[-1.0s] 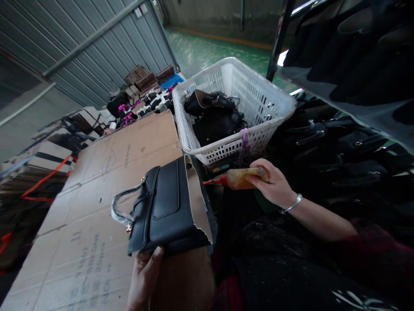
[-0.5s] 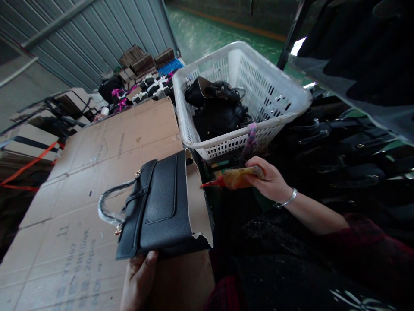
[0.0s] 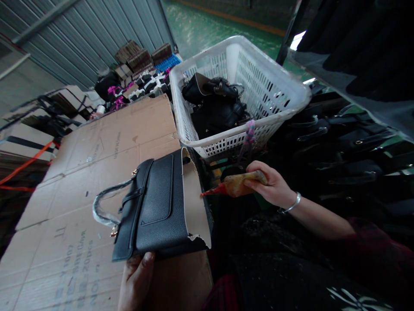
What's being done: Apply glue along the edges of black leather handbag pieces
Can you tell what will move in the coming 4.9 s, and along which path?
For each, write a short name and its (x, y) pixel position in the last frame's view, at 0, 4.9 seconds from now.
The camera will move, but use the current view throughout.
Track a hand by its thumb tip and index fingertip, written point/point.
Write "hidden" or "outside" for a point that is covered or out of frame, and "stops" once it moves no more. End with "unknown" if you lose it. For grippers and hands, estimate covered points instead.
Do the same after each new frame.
glue squeeze bottle with red nozzle: (237, 185) (237, 175)
right hand: (244, 181)/(250, 179) (243, 170)/(250, 169)

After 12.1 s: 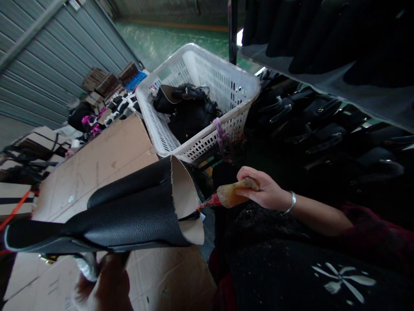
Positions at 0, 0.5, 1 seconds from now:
glue squeeze bottle with red nozzle: (232, 194) (227, 181) (232, 195)
right hand: (236, 188)/(242, 187) (233, 177)/(238, 175) (236, 192)/(241, 186)

